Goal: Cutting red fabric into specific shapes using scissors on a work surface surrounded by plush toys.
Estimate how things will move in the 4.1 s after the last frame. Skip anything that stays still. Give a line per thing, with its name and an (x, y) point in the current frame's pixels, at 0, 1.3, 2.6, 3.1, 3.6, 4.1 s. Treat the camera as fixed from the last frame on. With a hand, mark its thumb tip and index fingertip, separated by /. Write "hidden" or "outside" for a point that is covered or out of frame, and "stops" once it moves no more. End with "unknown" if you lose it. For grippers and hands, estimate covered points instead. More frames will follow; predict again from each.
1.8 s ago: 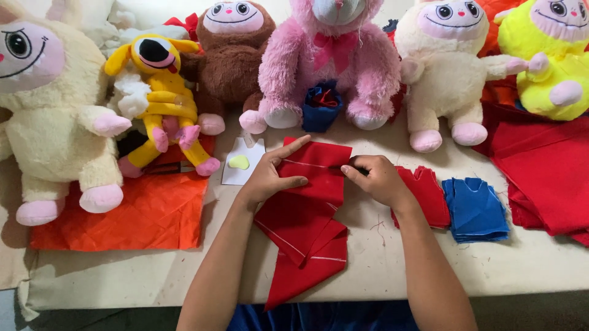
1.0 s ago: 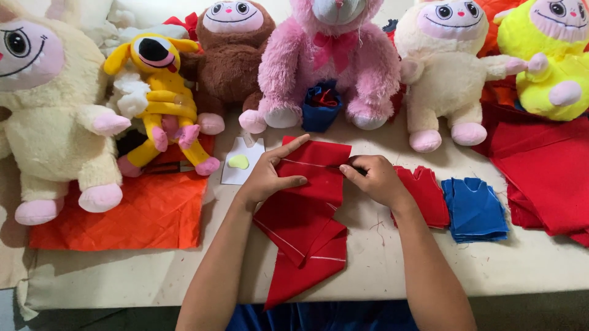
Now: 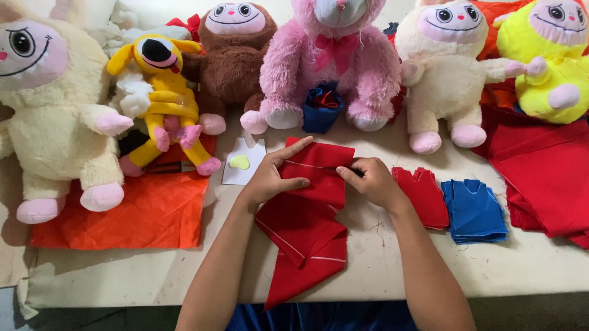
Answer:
left hand: (311, 185)/(310, 137) (315, 188)/(317, 140) (316, 188)/(318, 139) (318, 191)/(321, 142) (320, 192)/(324, 144) (307, 182)/(320, 148)
right hand: (339, 169)/(355, 187) (337, 176)/(340, 188) (335, 175)/(339, 186) (325, 174)/(331, 181) (323, 181)/(323, 177) (330, 178)/(326, 174)

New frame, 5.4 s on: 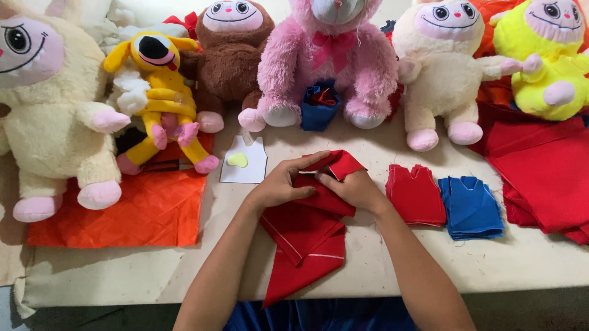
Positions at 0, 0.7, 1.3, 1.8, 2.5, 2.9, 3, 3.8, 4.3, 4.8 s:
long red fabric strip with chalk lines: (306, 226) (304, 234) (303, 237) (305, 234) (305, 234) (305, 223) (301, 219) (311, 204) (311, 202) (314, 188)
small black thread snips: (313, 173) (374, 143) (365, 145) (363, 153) (346, 160) (352, 163) (348, 164) (369, 150) (376, 146) (400, 143)
red fabric rectangle: hidden (331, 158) (341, 156) (344, 156) (343, 148) (348, 142) stops
left hand: (314, 190)/(327, 149) (314, 202)/(332, 164) (304, 211)/(323, 179) (306, 202)/(321, 171) (307, 208)/(323, 176) (303, 170)/(308, 149) (300, 159)/(301, 148) (310, 176)/(319, 154) (306, 189)/(319, 166) (291, 178)/(306, 174)
right hand: (318, 176)/(322, 176) (348, 151)/(366, 155) (362, 152)/(372, 141) (367, 154)/(370, 140) (337, 165)/(360, 136) (338, 156)/(332, 164) (327, 169)/(337, 180) (337, 144)/(346, 152) (343, 144)/(357, 155) (370, 136)/(381, 153)

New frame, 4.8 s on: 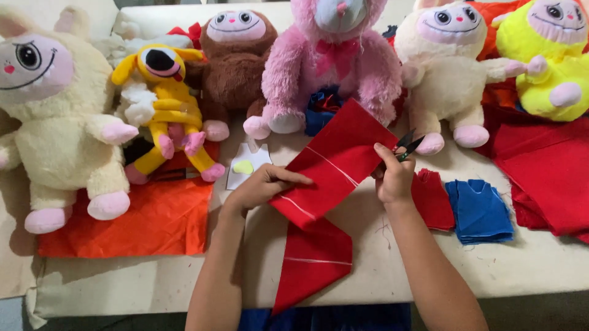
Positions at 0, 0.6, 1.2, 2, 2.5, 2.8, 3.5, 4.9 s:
long red fabric strip with chalk lines: (320, 195) (309, 211) (314, 214) (303, 219) stops
small black thread snips: (405, 148) (384, 151) (375, 150) (349, 175) (355, 174) (352, 176) (349, 176) (345, 177)
left hand: (296, 185)/(312, 181) (294, 182)/(301, 169) (306, 173)/(322, 164) (305, 179)/(299, 141) (308, 182)/(300, 138) (311, 183)/(303, 138) stops
right hand: (375, 142)/(386, 159) (363, 155)/(367, 162) (352, 151)/(361, 158) (351, 160)/(347, 185) (348, 166)/(353, 184) (345, 168)/(352, 188) stops

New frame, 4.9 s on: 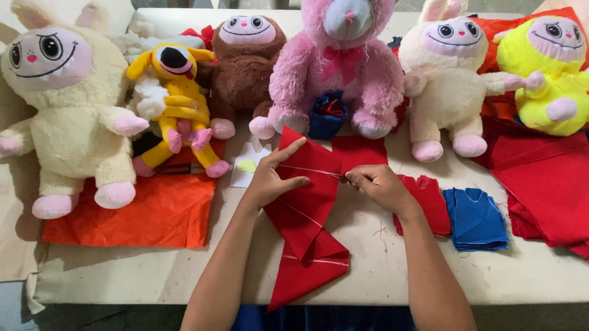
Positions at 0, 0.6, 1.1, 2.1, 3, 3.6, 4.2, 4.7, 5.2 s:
small black thread snips: (346, 177) (344, 178) (343, 177) (339, 178) (331, 178) (329, 179) (346, 173) (329, 178) (330, 181)
left hand: (313, 184)/(306, 138) (314, 184)/(307, 137) (316, 184)/(308, 137) (315, 187)/(307, 137) (318, 192)/(311, 140) (319, 193)/(314, 141) (312, 182)/(302, 132) (320, 190)/(313, 138) (323, 192)/(318, 141)
right hand: (348, 172)/(351, 189) (345, 169)/(356, 191) (340, 171)/(352, 192) (340, 172)/(356, 192) (336, 175)/(347, 195) (333, 174)/(343, 195) (346, 169)/(349, 190) (337, 177)/(341, 192) (332, 176)/(333, 192)

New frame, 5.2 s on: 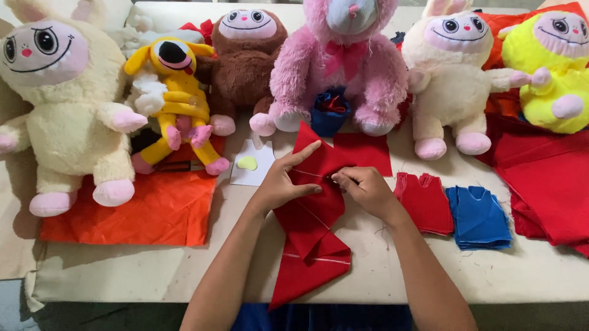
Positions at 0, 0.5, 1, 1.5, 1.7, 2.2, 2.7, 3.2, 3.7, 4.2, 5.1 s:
long red fabric strip with chalk lines: (310, 215) (310, 215) (311, 217) (313, 217) (312, 217) (313, 224) (313, 225) (314, 226) (314, 228) (313, 228) (314, 240)
small black thread snips: (332, 178) (330, 177) (328, 177) (328, 179) (327, 179) (328, 175) (326, 175) (325, 176) (321, 177) (322, 177) (377, 156)
left hand: (325, 190)/(320, 139) (325, 191)/(319, 138) (324, 192)/(320, 138) (326, 193)/(322, 140) (329, 196)/(326, 144) (321, 184)/(324, 154) (324, 190)/(328, 155) (326, 194)/(331, 156) (327, 196)/(331, 156) (327, 197)/(332, 154) (327, 202)/(337, 169)
right hand: (334, 174)/(335, 190) (332, 173)/(332, 187) (330, 172)/(332, 188) (329, 173)/(332, 192) (328, 174)/(335, 194) (331, 170)/(332, 189) (327, 171)/(333, 188) (326, 171)/(336, 190) (326, 174)/(338, 192) (327, 175)/(338, 191) (364, 156)/(367, 158)

